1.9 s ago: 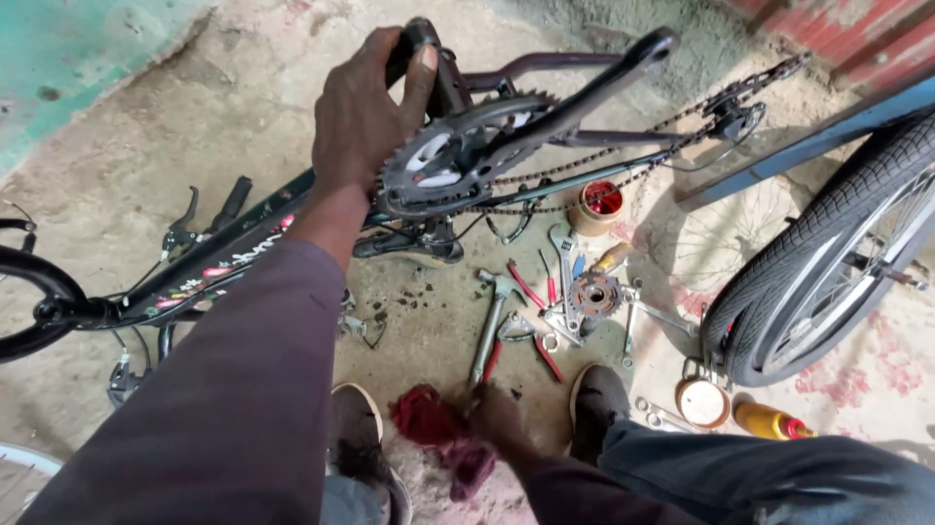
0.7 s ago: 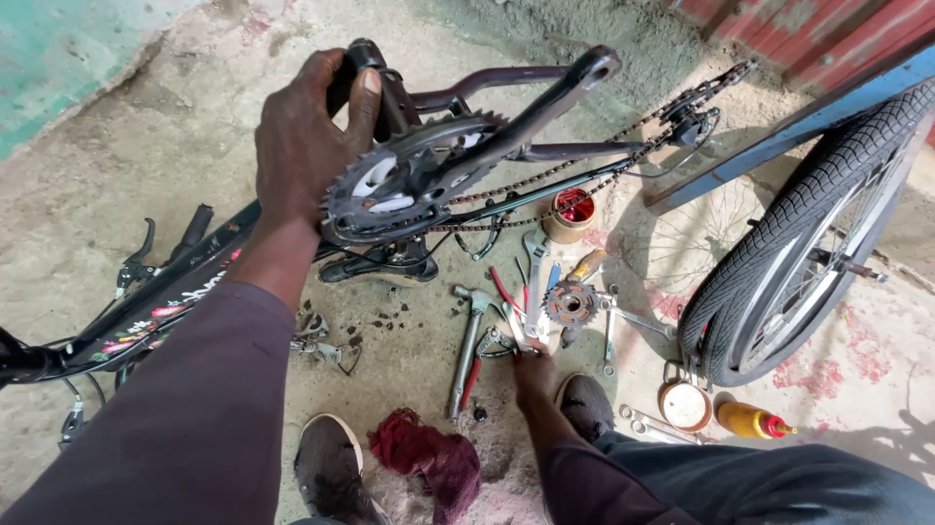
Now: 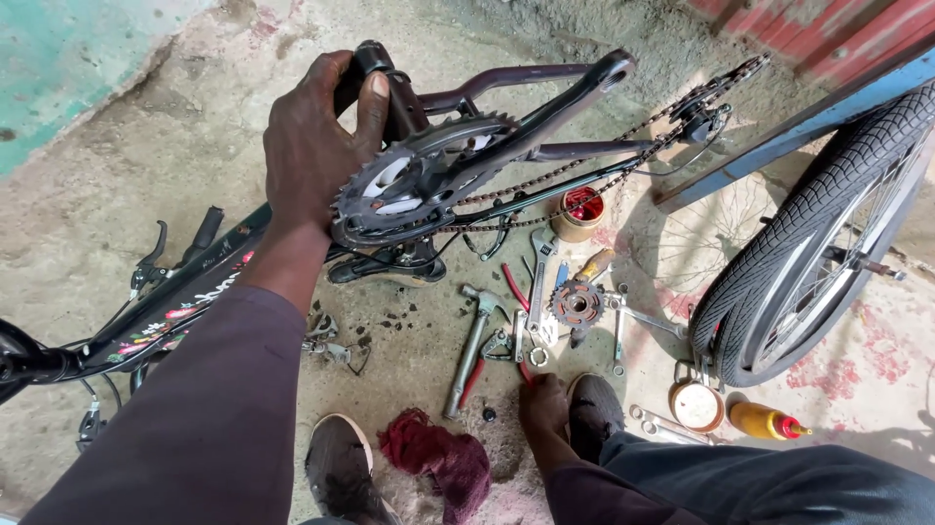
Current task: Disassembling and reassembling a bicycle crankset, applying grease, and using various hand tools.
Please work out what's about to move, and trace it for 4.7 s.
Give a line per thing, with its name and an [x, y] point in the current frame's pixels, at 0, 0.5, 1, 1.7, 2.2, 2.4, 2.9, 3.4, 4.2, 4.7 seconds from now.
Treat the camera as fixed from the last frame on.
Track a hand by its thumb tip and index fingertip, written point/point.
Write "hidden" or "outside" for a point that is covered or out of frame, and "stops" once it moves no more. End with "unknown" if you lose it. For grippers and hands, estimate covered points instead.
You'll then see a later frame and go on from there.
dark red rag: [438, 459] [438, 459] [438, 459] [438, 459] [438, 459] [414, 458] [552, 259] [440, 397] [440, 418] [440, 418]
freewheel sprocket: [577, 303] [573, 307] [611, 334] [639, 331] stops
red-handled cable cutters: [500, 354] [477, 345] [477, 345] [477, 342] [488, 351] stops
black bicycle frame: [245, 251] [242, 252] [244, 250] [243, 248] [236, 248] [267, 242] stops
left hand: [379, 81]/[352, 60] [380, 83]/[356, 64] [381, 82]/[356, 61] [379, 76]/[355, 54] [377, 74]/[351, 45] [311, 86]/[293, 50] [351, 351]/[357, 357] [446, 360]/[444, 362] [446, 353]/[445, 353] [435, 239]/[468, 229]
right hand: [518, 383]/[536, 385] [580, 326]/[593, 343] [618, 339]/[616, 321] [504, 339]/[515, 319] [443, 432]/[443, 392] [431, 463]/[427, 447] [579, 239]/[586, 259] [456, 365]/[457, 387] [549, 327]/[560, 327] [453, 235]/[459, 242]

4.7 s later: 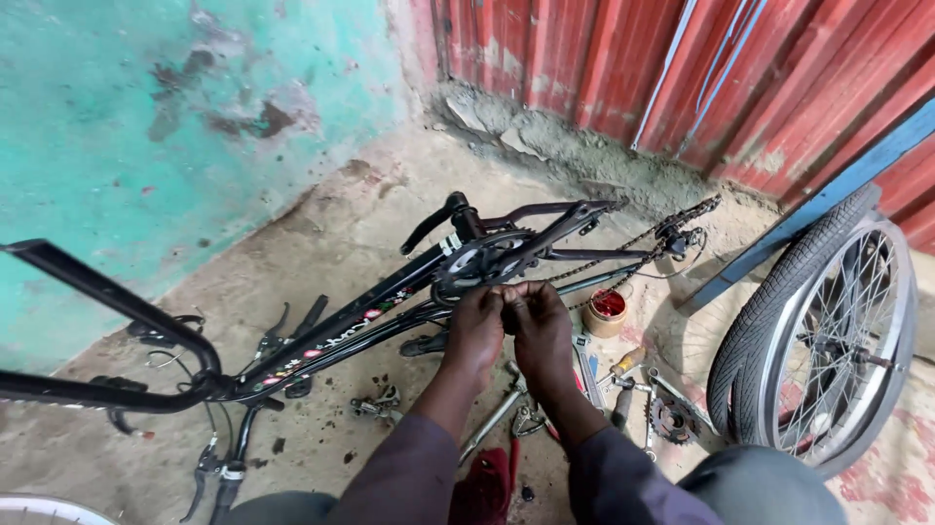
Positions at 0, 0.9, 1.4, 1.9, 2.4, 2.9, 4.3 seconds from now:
jar of red grease: [605, 312] [605, 312] [605, 312] [603, 310] [511, 369] [465, 359] [496, 328]
small crank bolt: [510, 299] [531, 315] hidden hidden hidden [543, 337] [524, 344]
left hand: [493, 300]/[515, 296] [510, 306]/[517, 313] [549, 348]/[532, 352] [514, 380]/[503, 362] [477, 420]/[476, 354] [467, 409]/[459, 328] [478, 347]/[484, 278]
right hand: [506, 291]/[509, 297] [551, 296]/[542, 300] [596, 330]/[592, 337] [590, 316]/[624, 309] [518, 365]/[536, 372] [555, 338]/[539, 323] [534, 354]/[532, 345]

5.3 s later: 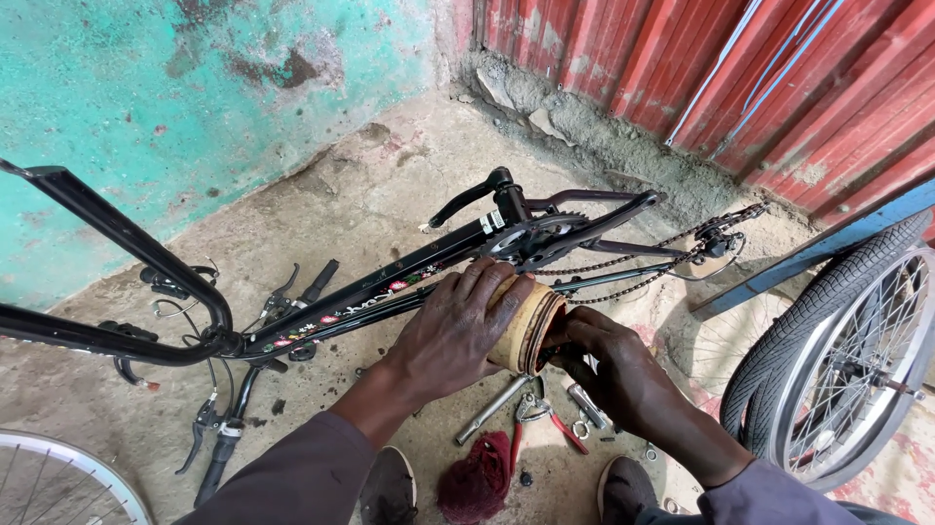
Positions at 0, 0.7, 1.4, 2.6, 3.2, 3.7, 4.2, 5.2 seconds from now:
jar of red grease: [526, 327] [526, 329] [525, 329] [527, 333] [525, 328] [519, 342] [434, 259] [426, 189]
small crank bolt: hidden hidden hidden hidden [553, 339] [554, 306] [555, 277] [544, 262]
left hand: [482, 328]/[523, 275] [490, 338]/[527, 279] [487, 342]/[525, 279] [508, 363]/[529, 283] [502, 362]/[523, 281] [503, 396]/[520, 292] [446, 313]/[454, 225] [476, 198]/[408, 159]
right hand: [557, 361]/[543, 344] [560, 362]/[535, 360] [556, 358]/[542, 351] [560, 361]/[541, 343] [560, 343]/[558, 332] [549, 366]/[543, 365] [560, 285]/[567, 282] [541, 265]/[550, 269]

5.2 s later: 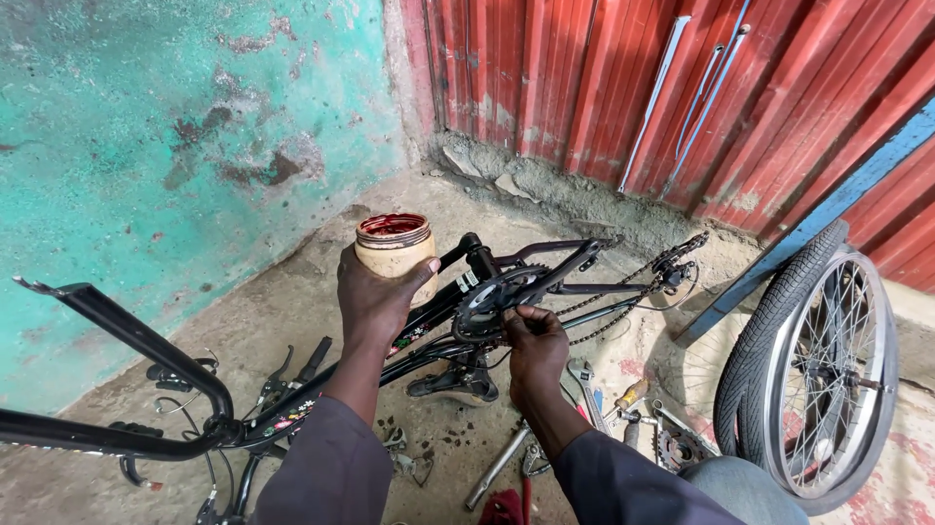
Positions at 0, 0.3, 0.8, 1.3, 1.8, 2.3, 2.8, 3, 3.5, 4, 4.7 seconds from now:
jar of red grease: [396, 258] [403, 256] [402, 259] [406, 257] [408, 258] [408, 260] [477, 391] [534, 381] [675, 402] outside outside
small crank bolt: [510, 308] [510, 310] [502, 313] [501, 315] [499, 315] [492, 317] hidden hidden hidden hidden hidden
left hand: [439, 260]/[378, 235] [440, 261]/[380, 233] [445, 257]/[378, 240] [445, 259]/[378, 242] [449, 263]/[381, 244] [448, 272]/[382, 247] [472, 452]/[480, 372] [533, 440]/[534, 368] [619, 415]/[624, 411] outside [548, 419]/[574, 438]
right hand: [507, 311]/[517, 313] [503, 316]/[515, 310] [508, 311]/[509, 317] [512, 308]/[517, 312] [509, 311]/[508, 320] [524, 315]/[498, 321] [483, 444]/[503, 331] [527, 420]/[536, 323] [668, 406]/[734, 397] outside [666, 510]/[659, 514]

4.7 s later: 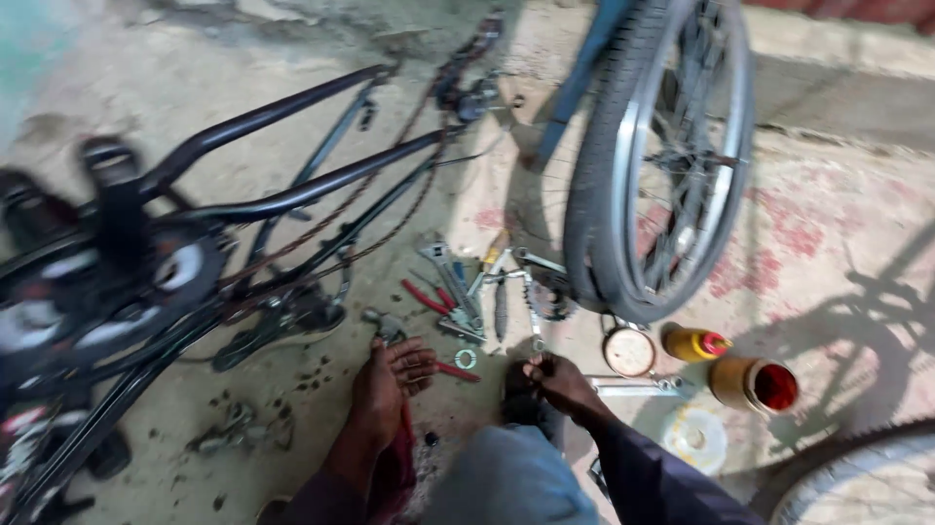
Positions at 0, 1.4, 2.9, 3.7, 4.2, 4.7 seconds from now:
left hand: [375, 343]/[418, 345] [380, 473]/[381, 478] [414, 363]/[413, 355] [333, 427]/[323, 424] [337, 411]/[332, 406] [450, 359]/[457, 342]
right hand: [538, 358]/[532, 365] [479, 333]/[469, 336] [470, 309]/[473, 267] [475, 331]/[502, 302] [443, 338]/[453, 325] [538, 311]/[552, 305]

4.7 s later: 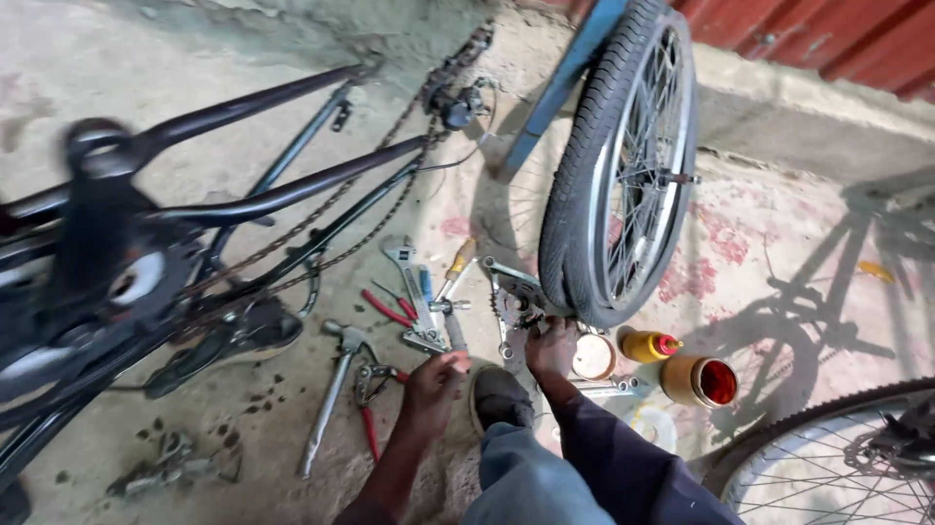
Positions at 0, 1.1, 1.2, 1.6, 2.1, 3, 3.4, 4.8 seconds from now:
dark red rag: hidden hidden hidden hidden outside outside [156, 481] hidden
black bicycle frame: [58, 394] [58, 394] [58, 394] outside outside outside stops
left hand: [456, 377]/[461, 360] [131, 480]/[129, 458] [69, 501]/outside outside outside outside outside/[186, 468] outside/[104, 382]
right hand: [534, 328]/[548, 322] [387, 336]/[363, 296] [320, 361]/[314, 326] [93, 275]/[26, 254] [128, 275]/[85, 208] [362, 425]/[342, 403] [322, 426]/[299, 409] outside/[27, 371]

